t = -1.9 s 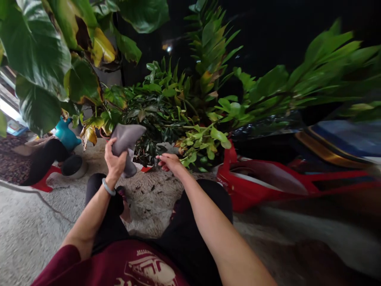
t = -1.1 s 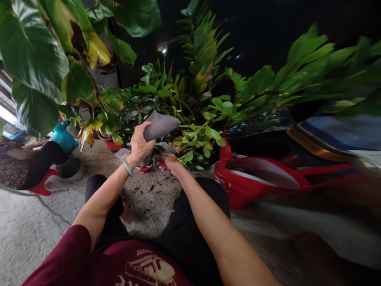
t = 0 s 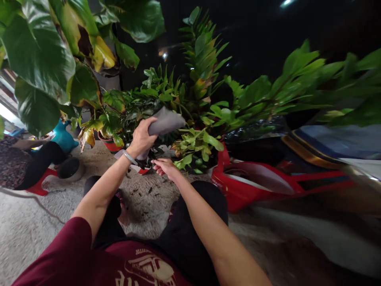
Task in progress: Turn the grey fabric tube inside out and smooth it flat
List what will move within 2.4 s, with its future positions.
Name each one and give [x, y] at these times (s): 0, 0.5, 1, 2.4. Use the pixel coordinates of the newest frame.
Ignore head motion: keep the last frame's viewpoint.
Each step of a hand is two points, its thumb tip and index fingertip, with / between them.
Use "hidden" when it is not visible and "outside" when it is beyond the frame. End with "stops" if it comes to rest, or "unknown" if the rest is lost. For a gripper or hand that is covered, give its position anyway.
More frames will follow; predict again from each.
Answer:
grey folded cloth: [158, 129] [142, 121] [139, 130] [133, 156]
left hand: [152, 137]/[156, 123] [140, 131]/[140, 115] [137, 139]/[137, 125] [135, 155]/[128, 145]
right hand: [153, 161]/[151, 163] [155, 161]/[153, 163] [155, 162]/[153, 164] [156, 158]/[157, 152]

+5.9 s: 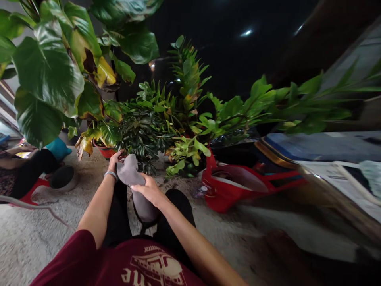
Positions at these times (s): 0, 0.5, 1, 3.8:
grey folded cloth: [137, 184] [137, 182] hidden [152, 191]
left hand: [121, 150]/[124, 151] [120, 151]/[122, 152] [129, 155]/[130, 155] [131, 156]/[133, 157]

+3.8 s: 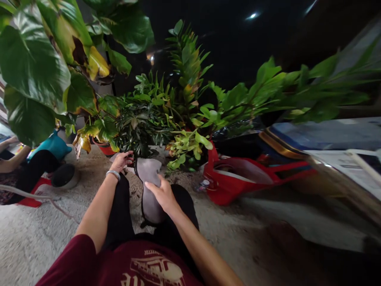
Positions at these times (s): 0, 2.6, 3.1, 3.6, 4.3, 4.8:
grey folded cloth: [151, 187] [120, 147] [125, 137] [162, 138] [153, 160] [154, 156]
right hand: [146, 179]/[148, 175] [119, 153]/[122, 143] [125, 149]/[128, 137] [156, 148]/[162, 140] [152, 158]/[152, 156] [151, 156]/[153, 154]

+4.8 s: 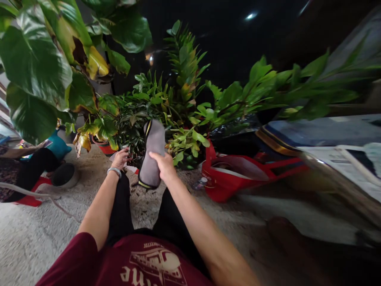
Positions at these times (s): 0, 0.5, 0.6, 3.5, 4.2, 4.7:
grey folded cloth: [153, 153] [150, 150] [145, 176] [140, 179] [161, 145] [158, 157]
left hand: [129, 155]/[129, 150] [130, 155]/[131, 151] [130, 156]/[131, 150] [119, 152]/[118, 146] [125, 149]/[124, 147] [126, 149]/[126, 149]
right hand: [150, 154]/[152, 152] [147, 155]/[150, 151] [141, 171]/[144, 168] [138, 180]/[137, 170] [155, 148]/[162, 141] [154, 156]/[159, 149]

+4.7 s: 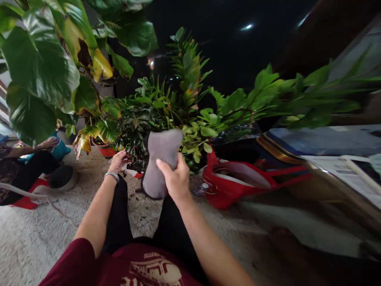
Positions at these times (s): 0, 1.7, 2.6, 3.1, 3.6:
grey folded cloth: [161, 162] [153, 152] [140, 183] [130, 178] [126, 163]
left hand: [127, 153]/[127, 152] [127, 153]/[126, 154] [118, 154]/[116, 154] [115, 151]/[113, 149] unknown
right hand: [157, 161]/[162, 153] [146, 156]/[152, 148] [135, 182]/[136, 175] [125, 175]/[126, 168] [123, 165]/[125, 158]

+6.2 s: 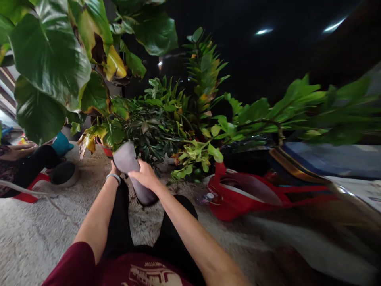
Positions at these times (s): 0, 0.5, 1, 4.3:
grey folded cloth: [133, 171] [134, 168] [164, 160] [154, 165]
right hand: [130, 172]/[131, 165] [131, 170]/[132, 162] [160, 162]/[163, 156] [150, 166]/[152, 160]

